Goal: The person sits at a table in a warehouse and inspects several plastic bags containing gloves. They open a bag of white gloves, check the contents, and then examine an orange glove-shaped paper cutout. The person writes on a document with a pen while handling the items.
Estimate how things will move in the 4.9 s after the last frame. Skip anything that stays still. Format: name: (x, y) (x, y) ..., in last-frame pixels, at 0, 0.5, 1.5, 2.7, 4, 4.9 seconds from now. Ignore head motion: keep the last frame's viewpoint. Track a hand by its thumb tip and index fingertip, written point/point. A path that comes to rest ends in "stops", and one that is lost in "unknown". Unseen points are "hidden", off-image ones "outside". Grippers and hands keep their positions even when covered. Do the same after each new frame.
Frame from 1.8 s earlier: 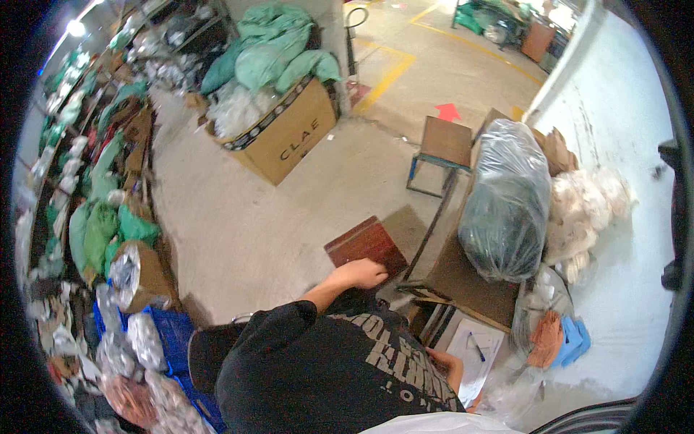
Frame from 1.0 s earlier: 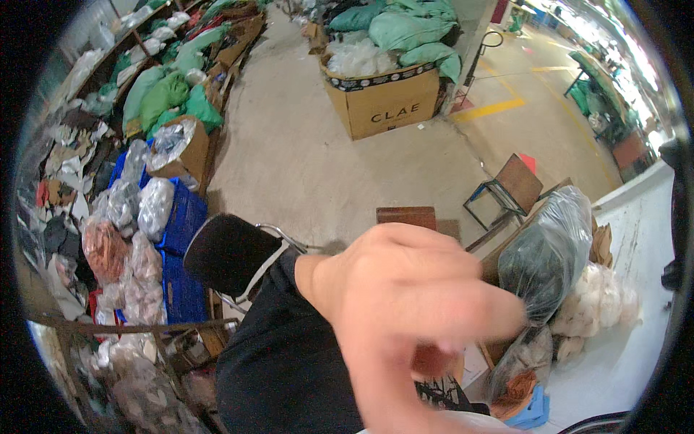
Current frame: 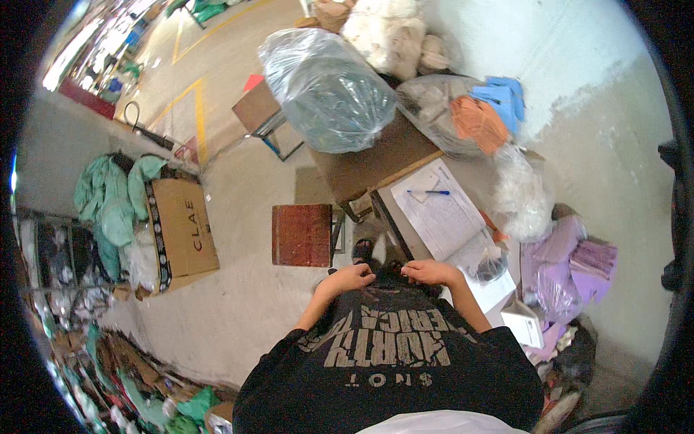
left hand: (375, 277)/(368, 277) (365, 276)/(369, 270) (329, 231)/(328, 224) (409, 105)/(417, 87) (472, 77)/(477, 60) (477, 109)/(496, 99)
right hand: (402, 271)/(406, 275) (433, 294)/(432, 292) (460, 291)/(463, 294) (462, 243)/(463, 239) (429, 272)/(430, 279) (493, 219)/(502, 213)

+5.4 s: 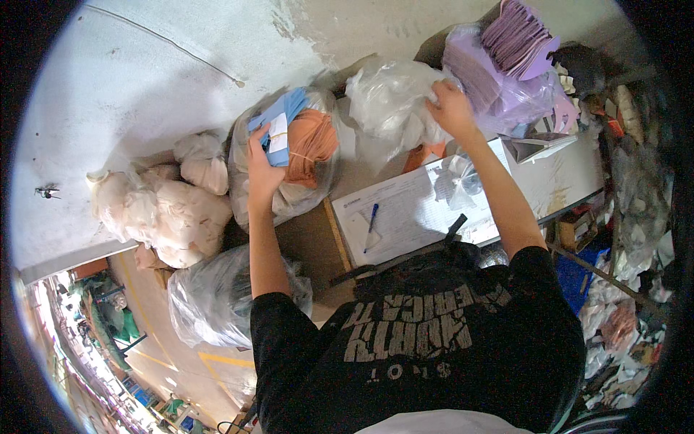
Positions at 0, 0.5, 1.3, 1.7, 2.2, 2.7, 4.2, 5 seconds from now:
bundle of blue cutouts: (279, 125) (278, 122) (279, 121) (277, 123) (273, 120) (272, 140) (344, 115) (347, 116)
bundle of orange cutouts: (310, 145) (310, 145) (310, 145) (310, 145) (310, 145) (310, 146) (365, 142) (365, 142)
crumpled translucent plastic bag: (399, 102) (394, 104) (418, 63) (415, 79) (406, 101) stops
left hand: (292, 153)/(266, 125) (290, 149)/(265, 125) (292, 150)/(264, 124) (286, 152)/(263, 123) (273, 146)/(254, 118) (281, 167)/(263, 145) (250, 167)/(226, 149) (181, 194)/(162, 203)
right hand: (424, 106)/(427, 80) (413, 95)/(419, 81) (456, 77)/(446, 72) (438, 90)/(444, 87) (378, 192)/(389, 176) (307, 139)/(305, 147) (369, 92)/(374, 78) (441, 176)/(432, 161)

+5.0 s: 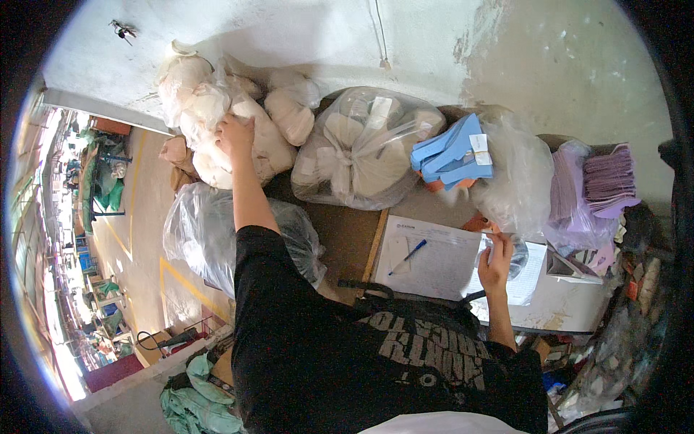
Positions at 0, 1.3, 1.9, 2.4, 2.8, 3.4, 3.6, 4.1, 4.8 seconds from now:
large bag of cream pieces: (247, 146) (328, 241) (341, 258) (362, 245) (386, 255) (383, 264) (385, 262) (390, 267) (392, 267)
left hand: (253, 118)/(229, 115) (348, 278)/(353, 270) (296, 299)/(314, 286) (316, 294)/(320, 273) (320, 275)/(329, 260) (309, 270)/(326, 255) (302, 265)/(319, 250) (306, 265)/(331, 251) (302, 276)/(317, 251)
right hand: (490, 249)/(491, 234) (393, 295)/(399, 258) (390, 275)/(403, 242) (428, 272)/(437, 243) (487, 293)/(470, 268) (477, 296)/(456, 275) (477, 297)/(460, 277) (479, 294)/(460, 278) (488, 357)/(472, 306)

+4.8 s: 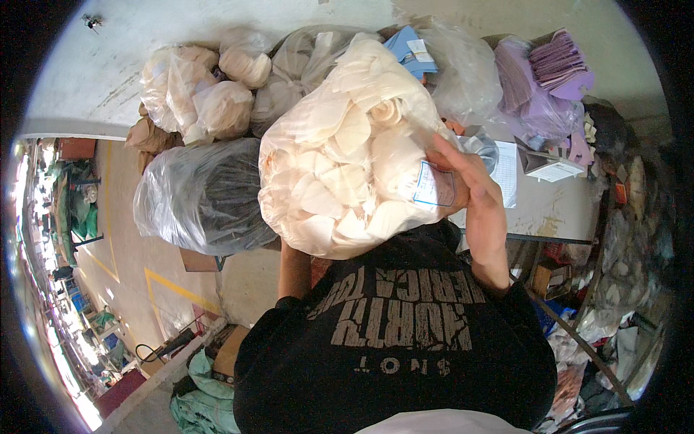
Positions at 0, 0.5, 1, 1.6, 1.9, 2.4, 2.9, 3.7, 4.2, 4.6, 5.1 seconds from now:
large bag of cream pieces: (352, 154) (345, 158) (334, 162) (390, 160) (392, 162) (398, 162) (398, 150) (404, 151) (391, 146) (362, 146) (443, 129)
left hand: (266, 194)/(279, 172) (269, 210)/(280, 185) (261, 225)/(268, 195) (374, 207)/(383, 187) (358, 195)/(367, 178) (321, 160)/(316, 155) (305, 179)/(299, 161) (306, 176)/(293, 155) (330, 176)/(311, 157) (318, 153)/(303, 134) (259, 123)/(220, 110)
right hand: (478, 178)/(439, 142) (447, 222)/(421, 188) (465, 190)/(435, 183) (415, 157)/(402, 147) (451, 166)/(436, 160) (453, 157)/(449, 145) (459, 160)/(471, 127) (478, 162)/(482, 133) (474, 156)/(465, 142) (431, 149)/(444, 118) (432, 145)/(445, 117)

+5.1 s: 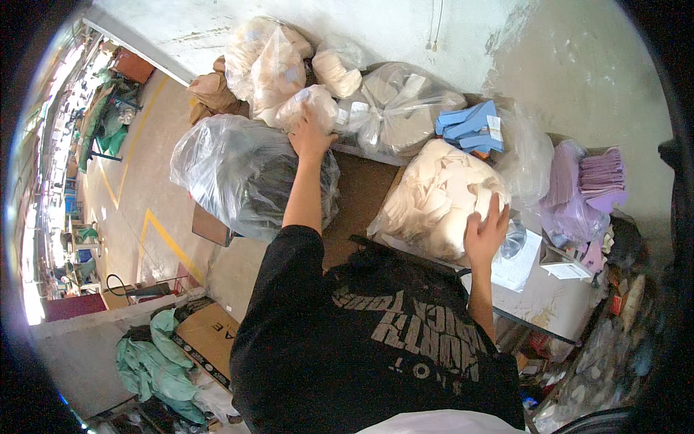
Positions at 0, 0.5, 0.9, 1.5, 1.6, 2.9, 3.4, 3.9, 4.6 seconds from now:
small bag of cream pieces: (307, 111) (320, 112) (367, 156) (433, 197) (434, 202) (436, 211) (427, 206) (405, 210) (392, 193)
left hand: (330, 131)/(300, 103) (321, 120)/(313, 106) (311, 131)/(328, 118) (386, 178)/(393, 157) (377, 171)/(383, 146) (386, 187)/(404, 171) (402, 215)/(389, 170) (381, 197)/(394, 186) (382, 192)/(400, 186)
right hand: (476, 215)/(497, 195) (477, 214)/(496, 195) (475, 211)/(503, 186) (463, 224)/(481, 192) (474, 213)/(471, 194) (458, 227)/(471, 210) (452, 239)/(471, 205) (475, 245)/(501, 200) (476, 229)/(487, 203)

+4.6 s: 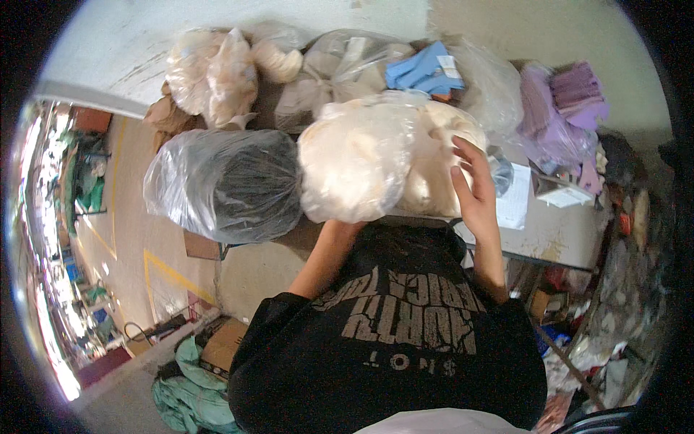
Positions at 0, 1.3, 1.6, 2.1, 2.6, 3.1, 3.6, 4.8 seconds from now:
small bag of cream pieces: (358, 158) (420, 118) (420, 117) (421, 116) (416, 112) (416, 127) stops
knotted clear bag of cream pieces: (231, 78) (231, 78) (230, 74) (260, 76) (272, 73) (335, 122) (344, 148) (360, 150)
loose cream fabric piece: hidden (256, 118) (262, 91) (264, 103) (268, 124) (371, 217) (391, 248) hidden
left hand: (346, 160)/(365, 150) (253, 131)/(246, 126) (247, 100)/(242, 98) (277, 107)/(272, 107) (264, 125)/(263, 117) (371, 189)/(382, 189) (387, 218)/(396, 216) (291, 168)/(278, 161)
right hand: (451, 171)/(456, 142) (431, 153)/(448, 111) (428, 152)/(448, 112) (432, 153)/(448, 111) (435, 144)/(446, 104) (409, 104)/(413, 59) (393, 116)/(393, 86) (427, 113)/(422, 89)

